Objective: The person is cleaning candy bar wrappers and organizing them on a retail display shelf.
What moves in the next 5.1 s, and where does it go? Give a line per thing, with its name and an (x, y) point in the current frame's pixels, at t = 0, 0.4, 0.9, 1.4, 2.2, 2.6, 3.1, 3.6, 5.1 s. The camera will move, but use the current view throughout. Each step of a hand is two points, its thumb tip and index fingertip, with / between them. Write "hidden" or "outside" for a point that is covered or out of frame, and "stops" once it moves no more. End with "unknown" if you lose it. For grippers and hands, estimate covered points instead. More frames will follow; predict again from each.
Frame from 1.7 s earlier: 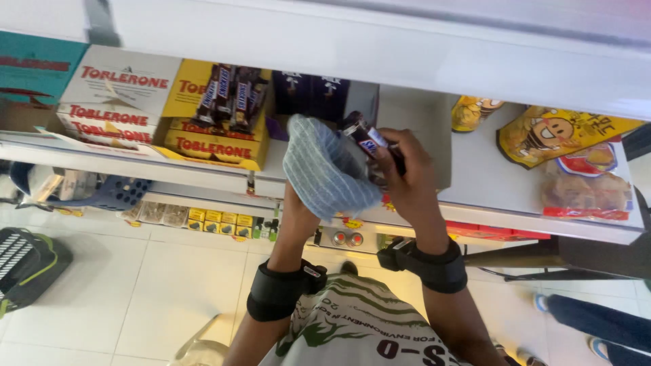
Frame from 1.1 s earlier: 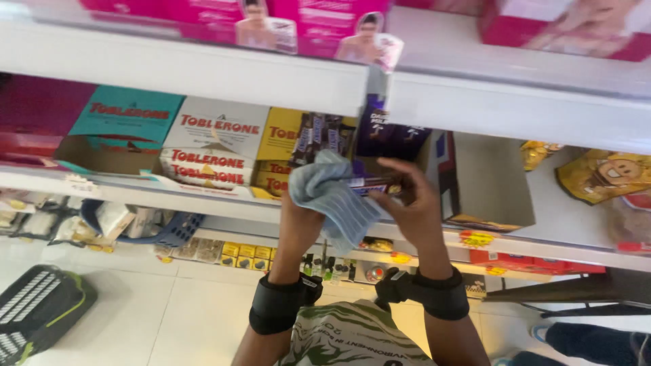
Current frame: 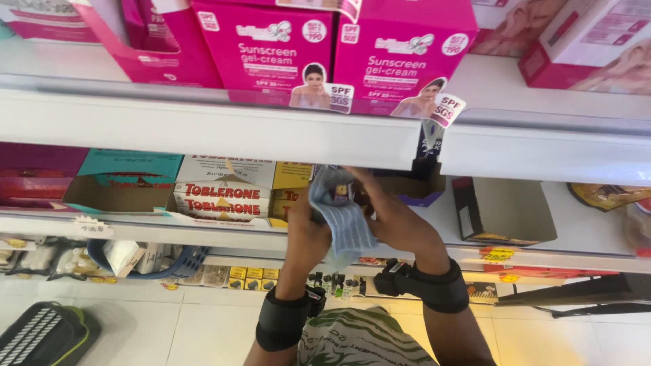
blue striped cloth: (342, 216) (315, 211) (344, 219) (337, 221) (364, 236) (435, 269) (446, 287) (423, 299) (288, 227)
open Snickers display box: (503, 210) (503, 210) (503, 210) (503, 210) (503, 210) (503, 210) (503, 210) (503, 210) (493, 179)
Snickers bar: (344, 191) (359, 204) (376, 203) (383, 210) (402, 212) (453, 231) (431, 241) (412, 234) (296, 161)
left hand: (348, 211)/(334, 185) (319, 199)/(316, 179) (350, 216)/(346, 198) (342, 223)/(337, 204) (367, 228)/(358, 213) (428, 253)/(430, 245) (448, 288)/(439, 269) (417, 288)/(415, 274) (290, 232)/(285, 211)
right hand: (360, 221)/(349, 168) (369, 220)/(360, 175) (385, 209)/(397, 166) (388, 206)/(395, 182) (425, 222)/(436, 195) (482, 244)/(482, 219) (450, 256)/(447, 234) (428, 264)/(433, 207) (456, 203)/(488, 171)

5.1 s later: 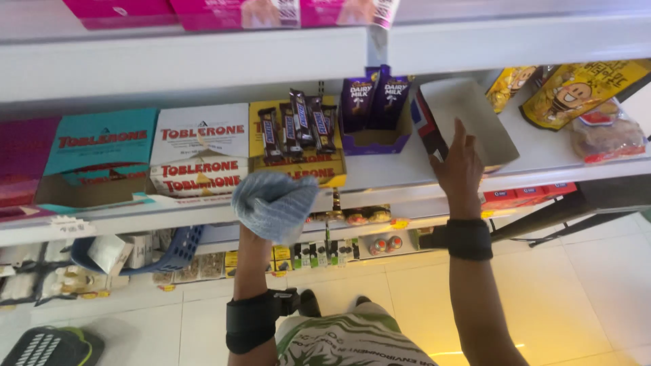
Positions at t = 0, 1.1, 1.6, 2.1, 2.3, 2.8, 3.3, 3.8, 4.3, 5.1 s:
blue striped cloth: (275, 204) (389, 235) (442, 261) (445, 259) (451, 267) (421, 243) (407, 252) (432, 255) (385, 256) (421, 256)
open Snickers display box: (463, 127) (447, 230) (469, 246) (480, 231) (475, 238) (432, 226) (440, 201) (447, 193) (423, 222) (432, 230)
left hand: (277, 209)/(269, 189) (412, 253)/(393, 216) (433, 281)/(438, 268) (451, 292)/(446, 255) (450, 293)/(451, 269) (429, 271)/(434, 239) (423, 276)/(406, 246) (442, 290)/(447, 271) (401, 257)/(366, 226) (428, 266)/(426, 241)
right hand: (432, 156)/(457, 119) (460, 300)/(443, 264) (512, 252)/(475, 218) (460, 293)/(456, 258) (496, 243)/(464, 230) (434, 277)/(418, 248) (434, 298)/(423, 258) (473, 243)/(472, 196) (423, 292)/(410, 274) (433, 278)/(421, 243)

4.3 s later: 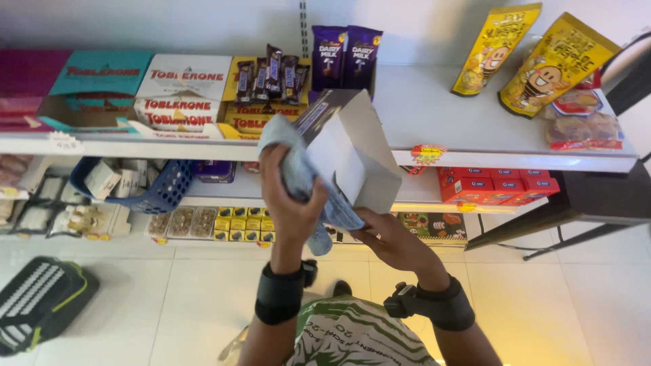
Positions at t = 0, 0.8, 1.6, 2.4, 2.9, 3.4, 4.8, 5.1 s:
blue striped cloth: (303, 178) (337, 182) (326, 180) (275, 157) (263, 170) (302, 145) (372, 182) (380, 180)
open Snickers display box: (348, 155) (356, 162) (346, 138) (324, 107) (301, 102) (368, 111) (442, 104) (439, 104)
left hand: (320, 182)/(287, 146) (343, 193)/(343, 167) (335, 208)/(336, 191) (284, 141)/(287, 108) (272, 155)/(267, 134) (302, 144)/(300, 125) (370, 176)/(375, 161) (379, 174)/(385, 159)
right hand: (355, 235)/(345, 216) (360, 217)/(354, 183) (364, 209)/(363, 173) (312, 196)/(312, 173) (318, 169)/(292, 143) (391, 167)/(388, 154) (478, 135)/(473, 114) (451, 129)/(443, 122)

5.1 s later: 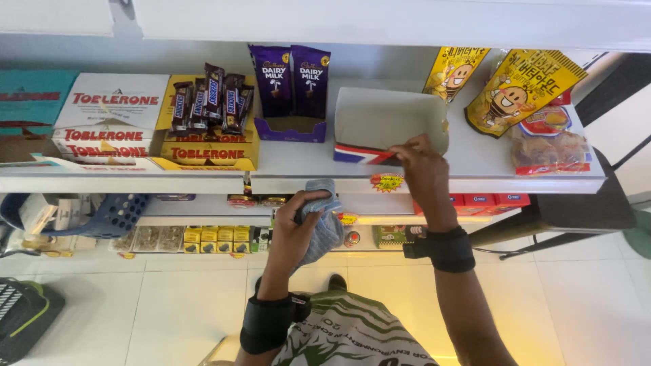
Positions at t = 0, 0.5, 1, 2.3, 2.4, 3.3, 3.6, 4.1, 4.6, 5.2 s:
blue striped cloth: (321, 219) (321, 206) (331, 202) (313, 214) (315, 215) (313, 193) (273, 199) (232, 179) (171, 167) (217, 185)
open Snickers display box: (391, 126) (394, 137) (390, 154) (402, 137) (399, 140) (372, 119) stops
Snickers bar: (232, 102) (232, 102) (232, 102) (232, 102) (232, 102) (232, 102) (232, 102) (232, 102) (238, 109) (223, 173)
left hand: (320, 211)/(326, 196) (322, 195)/(298, 159) (350, 218)/(337, 173) (296, 184)/(309, 179) (296, 183)/(310, 178) (316, 198)/(317, 181) (262, 193)/(249, 178) (205, 179)/(223, 184) (138, 191)/(166, 163) (220, 179)/(224, 171)
right hand: (401, 156)/(392, 149) (457, 149)/(445, 144) (451, 145)/(469, 113) (472, 148)/(458, 146) (473, 146)/(454, 146) (346, 187)/(343, 160) (283, 193)/(285, 176) (228, 129)/(223, 108) (243, 134)/(238, 123) (235, 188)/(223, 177)

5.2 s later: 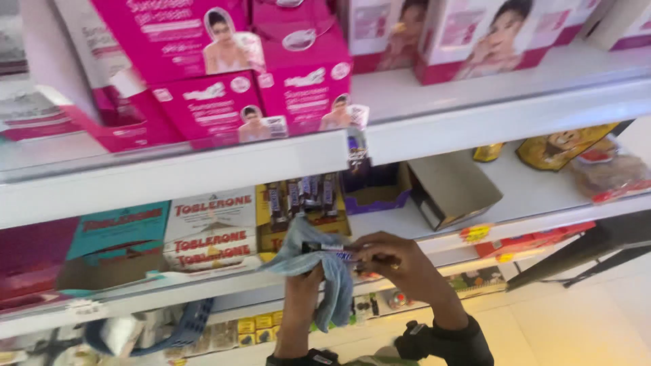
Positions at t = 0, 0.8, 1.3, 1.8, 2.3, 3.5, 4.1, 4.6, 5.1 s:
blue striped cloth: (320, 264) (429, 290) (435, 285) (460, 291) (441, 252) (460, 279) (453, 233) (458, 208) (455, 219)
open Snickers display box: (455, 189) (455, 189) (455, 189) (455, 189) (455, 189) (455, 189) (455, 189) (455, 189) (453, 171)
Snickers bar: (336, 252) (463, 251) (482, 252) (472, 244) (473, 255) (477, 231) (465, 182) (458, 192) (439, 196)
left hand: (324, 258)/(323, 250) (430, 281)/(430, 272) (444, 276)/(439, 269) (465, 286)/(463, 263) (442, 257)/(435, 247) (456, 277)/(457, 261) (465, 235)/(453, 220) (469, 214)/(459, 211) (466, 222)/(452, 218)
right hand: (365, 265)/(355, 257) (479, 263)/(469, 230) (504, 260)/(495, 238) (482, 267)/(467, 234) (484, 277)/(465, 245) (488, 250)/(499, 204) (482, 187)/(479, 175) (462, 194)/(453, 189) (450, 213)/(437, 204)

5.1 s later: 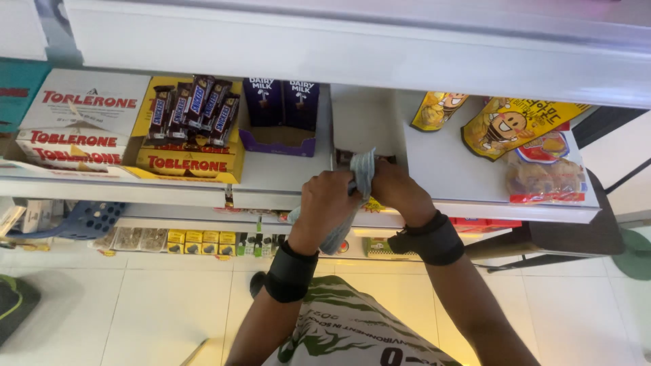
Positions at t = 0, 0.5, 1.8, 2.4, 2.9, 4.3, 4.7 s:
blue striped cloth: (354, 188) (348, 191) (165, 203) (175, 182) (177, 175) (256, 259) (257, 259)
Snickers bar: (224, 118) (224, 118) (216, 126) (191, 153) (195, 143) (288, 238) hidden
left hand: (364, 194)/(352, 185) (349, 202)/(346, 193) (114, 196)/(164, 183) (150, 164)/(194, 158) (187, 185)/(192, 175) (262, 253)/(259, 236) (272, 275)/(270, 256)
right hand: (368, 180)/(358, 167) (367, 170)/(353, 158) (218, 172)/(216, 141) (185, 206)/(191, 178) (192, 175)/(196, 160) (282, 251)/(281, 226) (277, 275)/(282, 227)

